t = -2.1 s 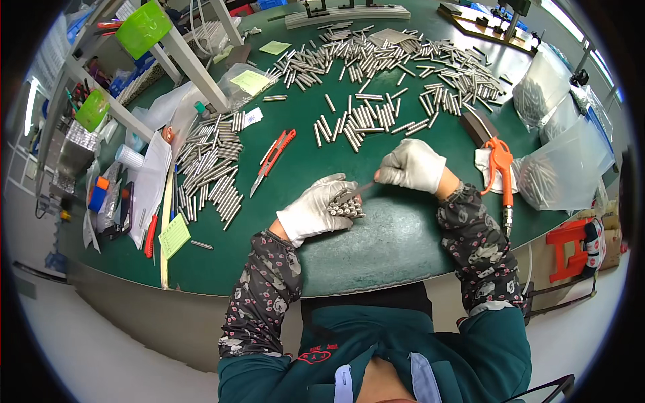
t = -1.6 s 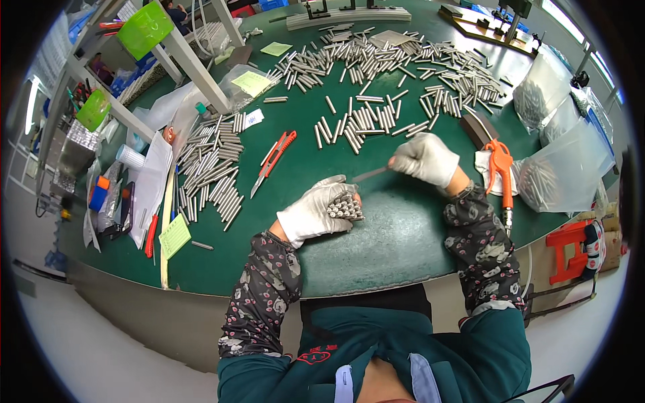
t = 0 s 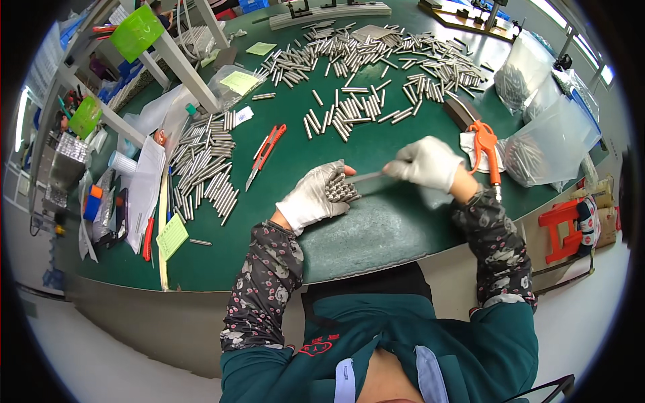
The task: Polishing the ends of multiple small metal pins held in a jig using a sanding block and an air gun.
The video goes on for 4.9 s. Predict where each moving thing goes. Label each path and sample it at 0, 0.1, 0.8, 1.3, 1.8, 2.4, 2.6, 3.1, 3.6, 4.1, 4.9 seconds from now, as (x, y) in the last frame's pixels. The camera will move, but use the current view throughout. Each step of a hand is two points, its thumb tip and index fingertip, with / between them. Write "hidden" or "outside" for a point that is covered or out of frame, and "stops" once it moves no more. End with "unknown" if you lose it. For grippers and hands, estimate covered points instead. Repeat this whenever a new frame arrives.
red-handled metal file: (379, 174) (372, 187) (389, 161) (362, 182) (393, 160) (415, 168) stops
left hand: (350, 213)/(354, 177) (348, 212)/(353, 176) (344, 210)/(345, 151) (344, 211)/(337, 145) (347, 213)/(341, 147) (355, 206)/(333, 145) (356, 206)/(322, 143) (347, 207)/(332, 161) (347, 211)/(339, 178) (348, 206)/(341, 182) (352, 206)/(345, 185)
right hand: (386, 174)/(400, 170) (381, 179)/(396, 173) (389, 162)/(405, 161) (374, 174)/(392, 170) (397, 161)/(411, 162) (343, 205)/(339, 178) (338, 201)/(336, 178) (339, 204)/(335, 175) (338, 212)/(338, 184) (338, 204)/(340, 180) (338, 203)/(339, 182)

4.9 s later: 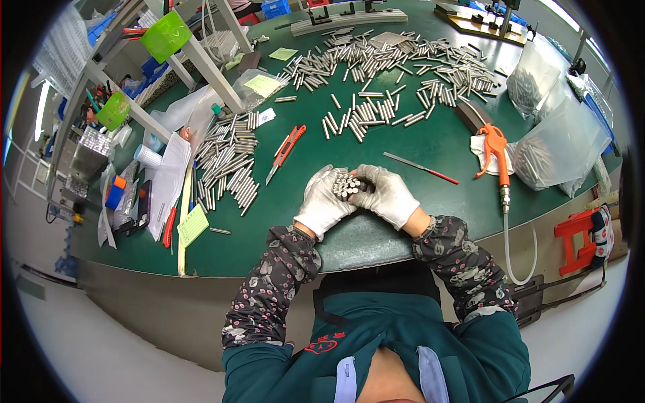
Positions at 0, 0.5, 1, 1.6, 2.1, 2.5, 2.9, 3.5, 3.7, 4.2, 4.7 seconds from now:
bundle of metal pins: (347, 185) (347, 185) (339, 193) (338, 194) (339, 196) (342, 191) (347, 189) stops
dark sanding block: (473, 116) (473, 116) (473, 116) (471, 109) (468, 112) (477, 98) (351, 184) (385, 135) (362, 157) (365, 156) (377, 159)
left hand: (363, 204)/(357, 183) (361, 202)/(353, 177) (351, 211)/(343, 186) (348, 211)/(341, 186) (348, 212)/(343, 191) (351, 208)/(343, 182) (362, 203)/(359, 184) (353, 205)/(358, 177) (356, 208)/(357, 182) stops
right hand: (349, 200)/(351, 180) (354, 200)/(355, 174) (478, 113)/(483, 110) (479, 109)/(485, 103) (462, 125)/(459, 118) (475, 110)/(480, 98) (378, 185)/(363, 161) (385, 165)/(376, 145) (378, 182)/(367, 160) (379, 180)/(369, 160) (384, 183)/(377, 162)

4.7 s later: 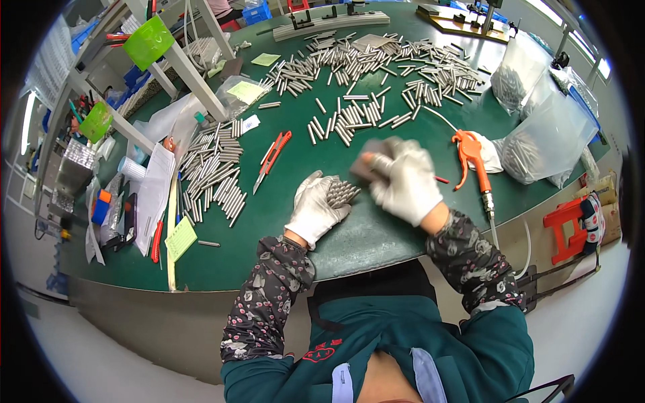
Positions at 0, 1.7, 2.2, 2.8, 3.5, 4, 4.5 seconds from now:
dark sanding block: (371, 162) (371, 156) (370, 151) (362, 157) (390, 149) (391, 154) (394, 159)
right hand: (376, 186)/(369, 165) (375, 184)/(363, 161) (375, 172)/(366, 151) (369, 187)/(355, 166) (381, 177)/(372, 158) (382, 182)/(375, 163) (391, 184)/(387, 163)

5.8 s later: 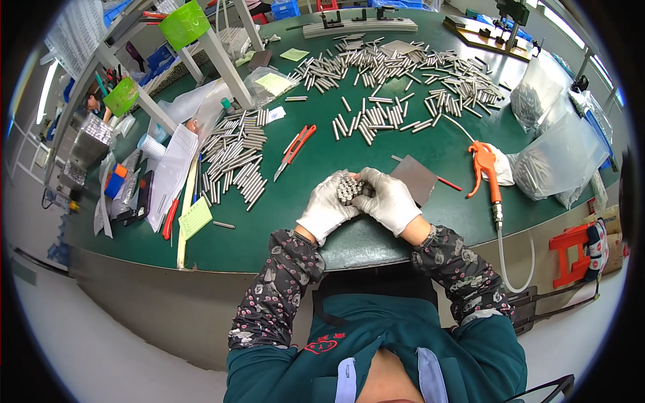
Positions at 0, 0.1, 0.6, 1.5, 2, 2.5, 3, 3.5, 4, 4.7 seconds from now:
dark sanding block: (414, 178) (414, 178) (414, 178) (414, 178) (414, 178) (414, 178) (398, 182) (363, 202) (374, 170) (388, 147)
left hand: (362, 209)/(355, 179) (362, 208)/(356, 179) (362, 213)/(358, 184) (360, 208)/(357, 179) (364, 215)/(357, 180) (363, 211)/(358, 184) (358, 209)/(356, 179) (363, 207)/(361, 184) (357, 194)/(360, 179) (362, 206)/(362, 185)
right hand: (354, 200)/(360, 183) (354, 199)/(360, 182) (357, 204)/(362, 186) (359, 201)/(361, 180) (356, 205)/(362, 183) (359, 206)/(361, 184) (394, 190)/(394, 162) (374, 224)/(357, 190) (378, 209)/(363, 181) (382, 183)/(373, 155)

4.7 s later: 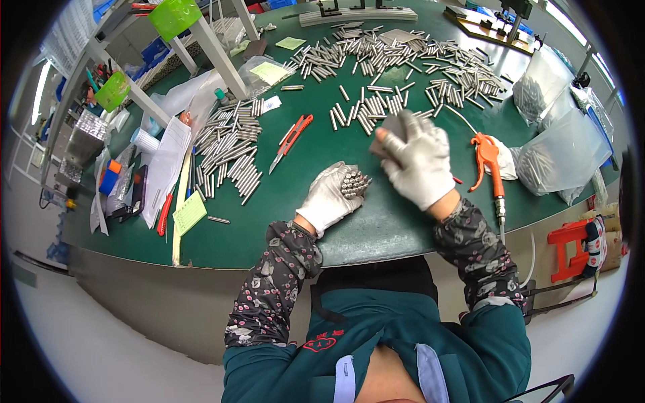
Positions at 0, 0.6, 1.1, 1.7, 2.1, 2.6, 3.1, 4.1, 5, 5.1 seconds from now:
bundle of metal pins: (355, 184) hidden hidden (356, 185) (356, 185) (345, 183) (343, 183) (345, 188) stops
dark sanding block: (391, 138) (353, 186) (357, 184) (391, 141) (396, 157) (385, 176) (378, 177) (388, 164) (394, 160) (394, 160)
left hand: (363, 198)/(363, 176) (361, 193)/(359, 173) (362, 200)/(361, 176) (362, 203)/(359, 176) (362, 206)/(364, 182) (360, 205)/(352, 168) (360, 203)/(352, 166) (359, 205)/(354, 171) (359, 213)/(348, 145) (357, 214)/(349, 147)
right hand: (384, 175)/(375, 145) (366, 192)/(354, 167) (359, 211)/(344, 184) (387, 159)/(383, 132) (394, 178)/(390, 150) (382, 197)/(377, 168) (376, 199)/(371, 172) (377, 190)/(379, 157) (350, 198)/(349, 178) (348, 200)/(348, 179)

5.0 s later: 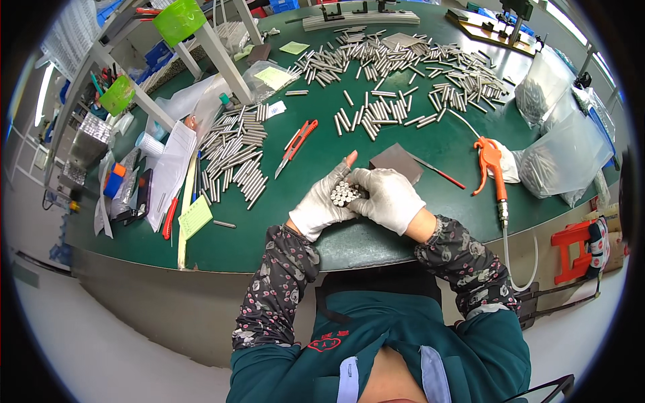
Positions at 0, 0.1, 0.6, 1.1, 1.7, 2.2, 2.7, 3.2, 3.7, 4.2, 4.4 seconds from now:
dark sanding block: (397, 164) (397, 164) (392, 167) (378, 161) (354, 185) (356, 186) (360, 184) (397, 168) (403, 165) (396, 177) (397, 177)
right hand: (353, 203)/(353, 183) (352, 205)/(351, 184) (388, 188)/(393, 149) (384, 189)/(376, 158) (364, 215)/(345, 191) (366, 212)/(351, 190) (369, 210)/(353, 187) (398, 188)/(394, 163) (405, 185)/(401, 160) (397, 200)/(392, 173) (398, 200)/(393, 172)

